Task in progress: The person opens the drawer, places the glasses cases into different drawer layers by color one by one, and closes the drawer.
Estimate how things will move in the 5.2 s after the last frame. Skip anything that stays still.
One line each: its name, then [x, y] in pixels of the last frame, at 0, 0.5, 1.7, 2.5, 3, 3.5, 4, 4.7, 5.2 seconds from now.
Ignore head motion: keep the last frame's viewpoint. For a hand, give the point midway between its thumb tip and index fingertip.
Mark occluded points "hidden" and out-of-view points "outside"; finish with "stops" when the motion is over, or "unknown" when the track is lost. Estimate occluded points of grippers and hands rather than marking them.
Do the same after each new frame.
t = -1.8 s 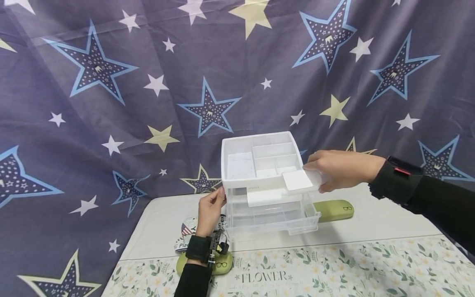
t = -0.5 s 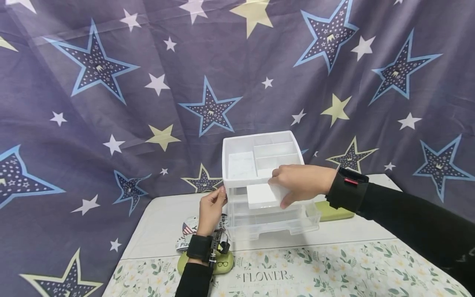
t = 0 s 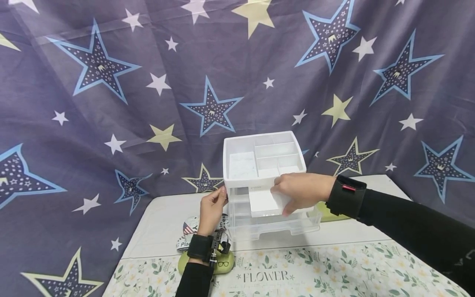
white rectangular glasses case: [278, 200] [279, 203] [280, 209] stops
right hand: [272, 207] [271, 209] [272, 212] [275, 213] [275, 208] [270, 206] [266, 213] [259, 226] [260, 227]

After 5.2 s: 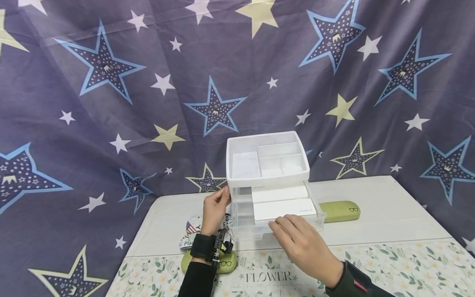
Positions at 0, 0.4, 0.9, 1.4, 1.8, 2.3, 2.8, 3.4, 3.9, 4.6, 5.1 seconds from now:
clear plastic drawer: [276, 213] [276, 213] [276, 213] [276, 213] [276, 213] [276, 213] [276, 213] [276, 213] [276, 213] [276, 213] [270, 194]
right hand: [263, 226] [264, 226] [265, 225] [265, 223] [264, 220] [261, 218] [261, 212] [260, 204] [259, 200] stops

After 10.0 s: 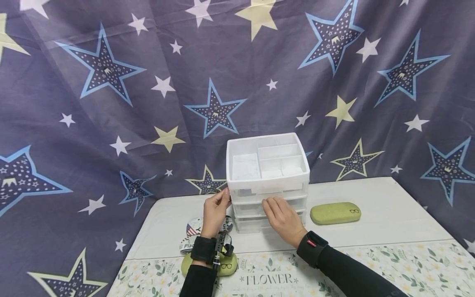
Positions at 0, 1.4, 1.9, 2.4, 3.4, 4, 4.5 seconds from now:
clear plastic drawer: [269, 208] [270, 210] [270, 210] [270, 211] [270, 215] [271, 217] [272, 220]
right hand: [259, 202] [258, 206] [258, 207] [258, 208] [259, 211] [260, 214] [260, 218]

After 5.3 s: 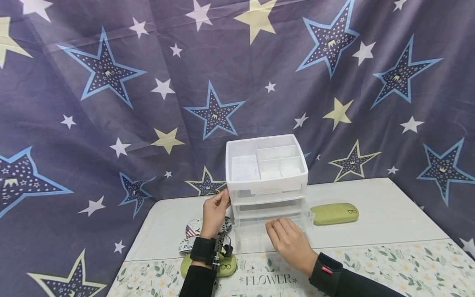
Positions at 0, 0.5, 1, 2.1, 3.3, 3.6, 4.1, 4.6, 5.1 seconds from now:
right hand: [260, 222] [260, 225] [260, 229] [262, 236] [259, 245] [258, 244] [266, 230] [285, 208] [305, 197]

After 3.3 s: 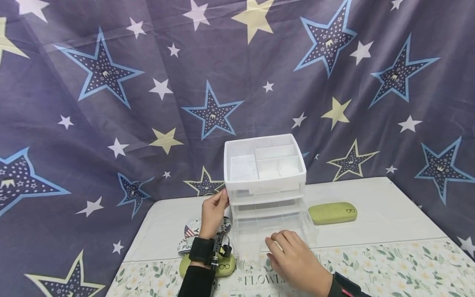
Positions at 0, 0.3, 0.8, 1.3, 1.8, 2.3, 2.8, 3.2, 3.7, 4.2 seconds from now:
right hand: [258, 245] [256, 244] [264, 230] [284, 208] [303, 196] [307, 202] [309, 209] [313, 211] [316, 214] [318, 215]

